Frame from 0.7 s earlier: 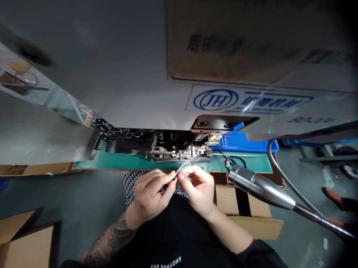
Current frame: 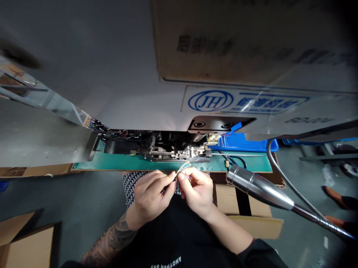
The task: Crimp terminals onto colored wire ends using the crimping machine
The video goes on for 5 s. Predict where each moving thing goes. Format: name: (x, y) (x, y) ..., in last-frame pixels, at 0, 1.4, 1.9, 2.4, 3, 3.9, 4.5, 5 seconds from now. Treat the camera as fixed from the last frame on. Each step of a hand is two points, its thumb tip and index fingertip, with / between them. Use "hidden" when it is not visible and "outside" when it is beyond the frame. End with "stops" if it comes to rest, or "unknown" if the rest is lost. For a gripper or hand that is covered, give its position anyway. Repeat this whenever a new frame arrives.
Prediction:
black cable with colored wire ends: (176, 176) (169, 177) (173, 176) (170, 178) (168, 175) (171, 176) stops
blue-handled wire cutters: (231, 162) (231, 162) hidden hidden (194, 191) (196, 190) (191, 192) (191, 192)
left hand: (173, 176)/(178, 176) (173, 177)/(174, 180) (172, 177)/(166, 175) (168, 180)/(167, 177) (171, 180)/(175, 178) (176, 182)/(181, 183) (173, 184)/(182, 185) (173, 184)/(184, 186)
right hand: (179, 173)/(179, 182) (198, 172)/(196, 168) unknown

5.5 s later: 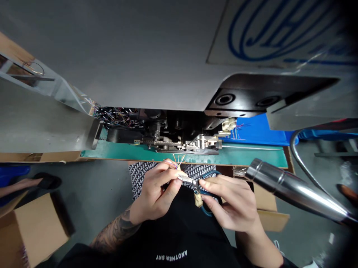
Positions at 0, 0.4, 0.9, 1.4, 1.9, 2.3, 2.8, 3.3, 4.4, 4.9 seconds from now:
black cable with colored wire ends: (177, 170) (177, 170) (172, 176) (184, 174) (187, 171) (186, 168) (187, 162) (187, 163) stops
blue-handled wire cutters: (201, 187) (201, 187) (225, 167) (241, 154) stops
left hand: (179, 177)/(192, 178) (179, 177)/(189, 180) (180, 176)/(190, 174) (183, 181)/(188, 156) (182, 173)/(185, 171) (182, 172)/(183, 177) (181, 164)/(185, 164) (181, 165)/(184, 167) stops

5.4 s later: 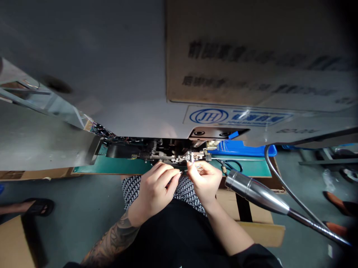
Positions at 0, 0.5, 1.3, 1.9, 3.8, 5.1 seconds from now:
black cable with colored wire ends: (182, 171) (181, 171) (181, 170) (177, 185) hidden hidden
left hand: (177, 173)/(180, 174) (175, 172)/(178, 173) (174, 172)/(178, 172) (175, 186)/(174, 195) (142, 175)/(142, 170) unknown
right hand: (187, 160)/(189, 172) (186, 159)/(187, 171) (186, 160)/(186, 170) (179, 183)/(180, 184) (236, 143)/(237, 147) unknown

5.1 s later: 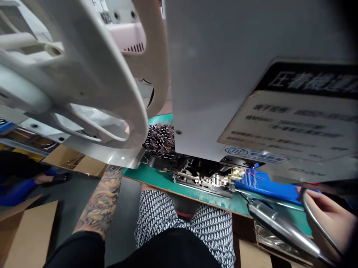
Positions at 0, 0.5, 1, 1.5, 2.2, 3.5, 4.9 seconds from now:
black cable with colored wire ends: hidden hidden (161, 191) (190, 203) (194, 200) (197, 193) (199, 192)

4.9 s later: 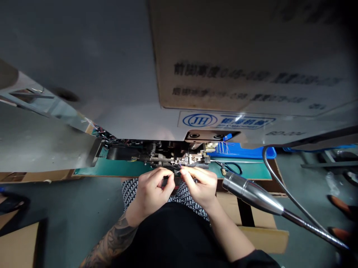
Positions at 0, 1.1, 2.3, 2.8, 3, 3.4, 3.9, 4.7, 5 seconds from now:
black cable with colored wire ends: (176, 172) (177, 173) (177, 171) (176, 183) (177, 186) (178, 182) (175, 181) (178, 181) (179, 181)
left hand: (170, 175)/(173, 178) (172, 174)/(174, 177) (170, 172)/(173, 175) (171, 183)/(174, 186) (171, 186)/(174, 190) (172, 184)/(176, 185) (170, 181)/(173, 182) (175, 182)/(178, 176) (178, 184)/(180, 177)
right hand: (183, 171)/(177, 169) (182, 166)/(181, 172) (183, 165)/(183, 173) (178, 183)/(176, 183) (181, 187)/(176, 184) (180, 180)/(177, 179) (186, 174)/(183, 168) (186, 180)/(185, 180) (188, 178)/(185, 181)

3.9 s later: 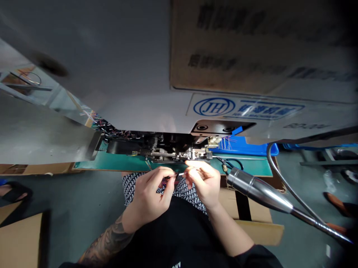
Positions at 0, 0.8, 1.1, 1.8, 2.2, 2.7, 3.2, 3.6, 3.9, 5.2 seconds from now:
black cable with colored wire ends: (176, 176) (179, 176) (181, 176) (181, 178) (181, 179) (181, 178) (181, 179) stops
left hand: (171, 176)/(174, 177) (177, 177)/(180, 171) (179, 179)/(182, 173) (179, 180)/(182, 175) (180, 181)/(183, 175) (179, 180)/(183, 175) (180, 181)/(182, 177) (180, 181)/(184, 176) (180, 184)/(183, 178) (179, 186)/(180, 184)
right hand: (188, 169)/(185, 163) (188, 176)/(187, 176) (190, 174)/(187, 176) (188, 174)/(186, 174) (189, 173)/(186, 182) (188, 176)/(186, 176) (190, 175)/(188, 177) (190, 174)/(187, 181) (187, 176)/(186, 184) (184, 183)/(179, 185)

